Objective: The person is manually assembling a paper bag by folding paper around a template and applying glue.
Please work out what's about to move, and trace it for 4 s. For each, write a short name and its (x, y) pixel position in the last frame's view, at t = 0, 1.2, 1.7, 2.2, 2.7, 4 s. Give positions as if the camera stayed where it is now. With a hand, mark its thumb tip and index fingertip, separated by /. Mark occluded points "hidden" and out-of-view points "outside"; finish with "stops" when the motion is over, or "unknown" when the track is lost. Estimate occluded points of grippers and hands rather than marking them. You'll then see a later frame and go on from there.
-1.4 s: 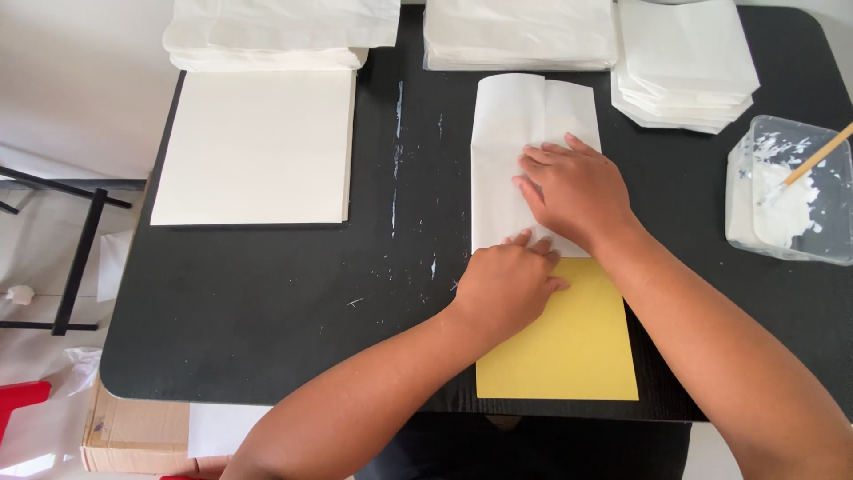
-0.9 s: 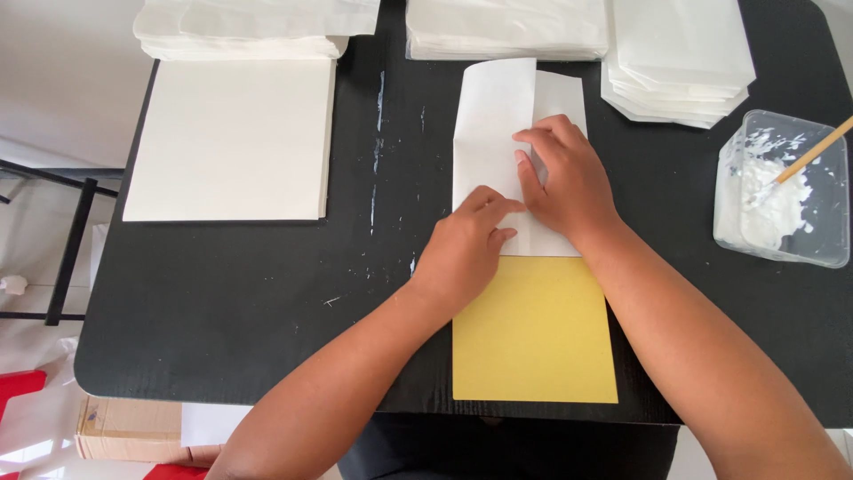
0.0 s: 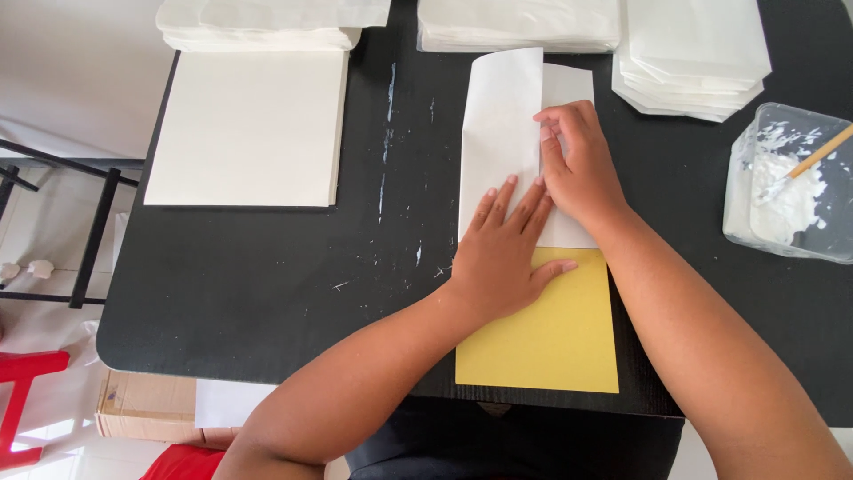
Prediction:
left hand: (577, 265)/(550, 196) (567, 262)/(555, 202) (570, 263)/(555, 203) (566, 266)/(559, 234) (544, 240)/(531, 176) (562, 262)/(521, 190)
right hand: (550, 131)/(538, 121) (469, 112)/(460, 88) (498, 75)/(490, 49) (531, 124)/(521, 94) stops

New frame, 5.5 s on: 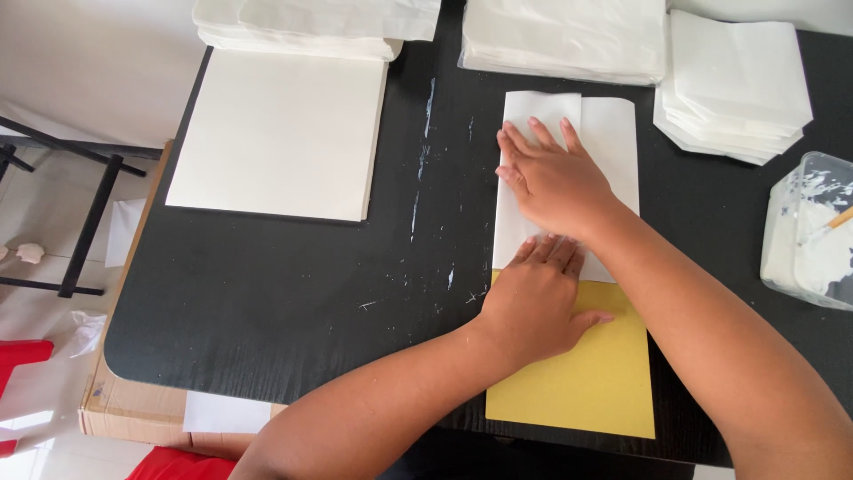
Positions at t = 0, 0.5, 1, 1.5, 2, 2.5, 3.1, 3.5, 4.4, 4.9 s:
left hand: (604, 316)/(577, 255) (603, 315)/(579, 252) (597, 311)/(582, 253) (564, 264)/(536, 217) (543, 224)/(527, 178) (540, 131)/(526, 86) (537, 311)/(516, 261) (591, 350)/(587, 301) (579, 288)/(562, 194) (517, 234)/(581, 195)
right hand: (502, 170)/(499, 140) (497, 109)/(499, 87) (558, 200)/(550, 158) (565, 197)/(550, 157) (569, 196)/(553, 154) (573, 194)/(558, 154) (569, 196)/(554, 158) (568, 196)/(557, 156) (576, 189)/(584, 136) (574, 191)/(582, 140)

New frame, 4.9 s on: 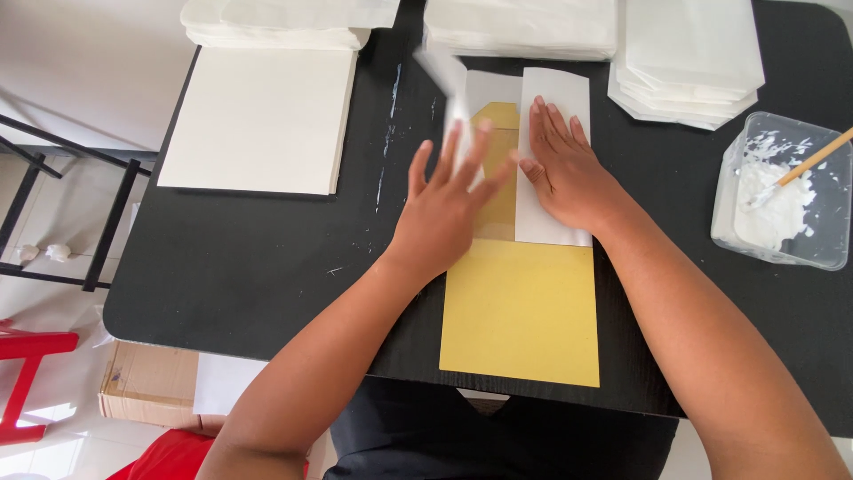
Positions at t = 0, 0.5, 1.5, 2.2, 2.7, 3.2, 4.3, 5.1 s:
wooden glue brush: (814, 159) (814, 159) (814, 159) outside outside outside outside outside
left hand: (467, 200)/(516, 157) (532, 254)/(521, 198) (555, 248)/(551, 202) (550, 246)/(552, 206) (546, 248)/(547, 208) (546, 244)/(547, 205) (546, 243)/(544, 208) (541, 243)/(540, 210)
right hand: (518, 158)/(528, 111) (518, 156)/(515, 123) outside outside outside outside outside outside

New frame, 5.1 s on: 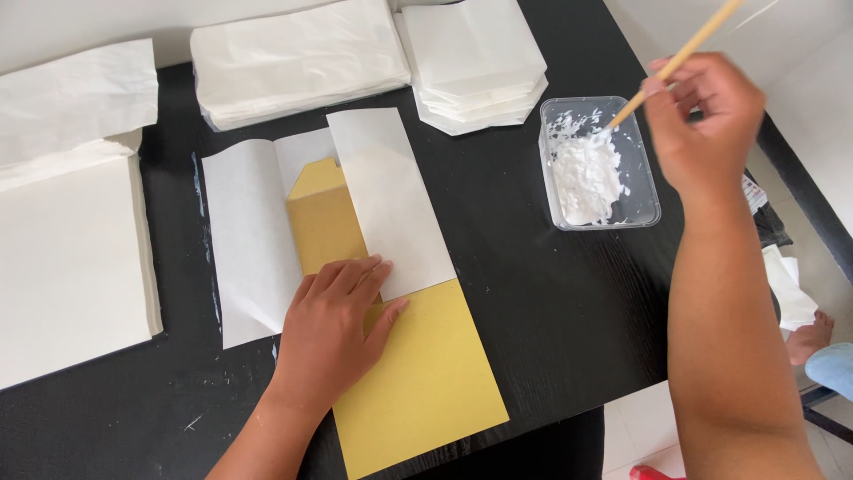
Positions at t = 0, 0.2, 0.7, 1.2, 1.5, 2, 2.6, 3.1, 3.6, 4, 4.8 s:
wooden glue brush: (669, 68) (646, 73) (700, 64) (482, 94) (233, 147) (212, 182) (198, 203) (192, 210) (192, 205) stops
left hand: (400, 302)/(387, 268) (401, 303)/(388, 268) (412, 300)/(386, 253) (401, 295)/(359, 247) (401, 300)/(345, 248) (405, 304)/(344, 247) (401, 312)/(329, 255) stops
right hand: (650, 79)/(654, 73) (627, 91)/(628, 81) (700, 58)/(704, 59) (513, 56)/(498, 63) (216, 134)/(208, 118) (196, 214)/(188, 207) (181, 248)/(176, 238) (171, 261)/(169, 249) (169, 256)/(170, 245) (167, 250)/(172, 236) (171, 254)/(170, 238)

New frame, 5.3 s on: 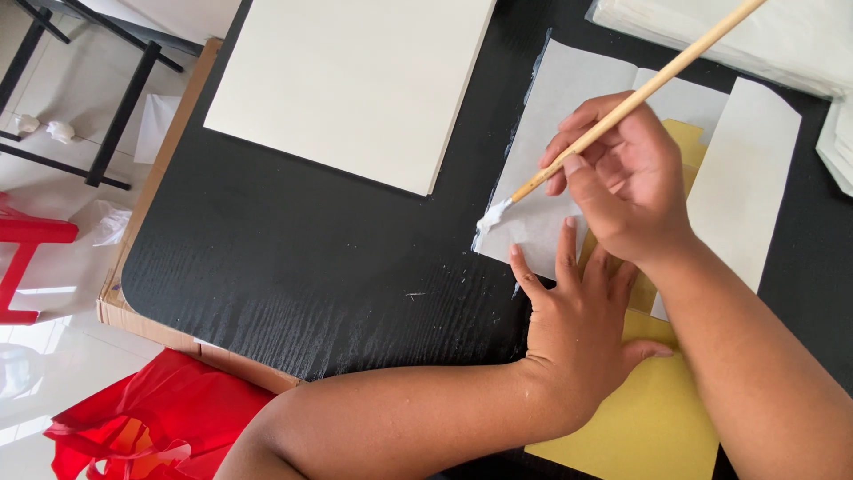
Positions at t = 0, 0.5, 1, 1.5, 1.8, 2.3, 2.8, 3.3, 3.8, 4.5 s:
wooden glue brush: (624, 108) (658, 97) (636, 104) (641, 93) (626, 94) (630, 83) (623, 84) (649, 79) (647, 79) (663, 79)
right hand: (566, 154)/(567, 136) (579, 139)/(593, 119) (576, 149)/(587, 120) (576, 131)/(596, 114) (574, 129)/(590, 108) (587, 100)/(615, 86) (581, 106)/(609, 85) (595, 104)/(620, 72) (590, 112)/(607, 78) (597, 110)/(617, 84)

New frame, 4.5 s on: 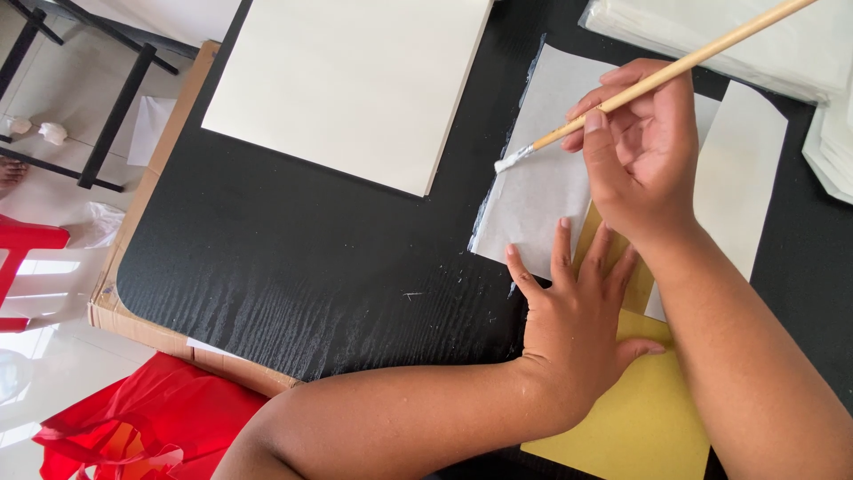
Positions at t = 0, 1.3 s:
wooden glue brush: (653, 81) (679, 84)
right hand: (590, 111)/(608, 86) (618, 103)/(641, 78)

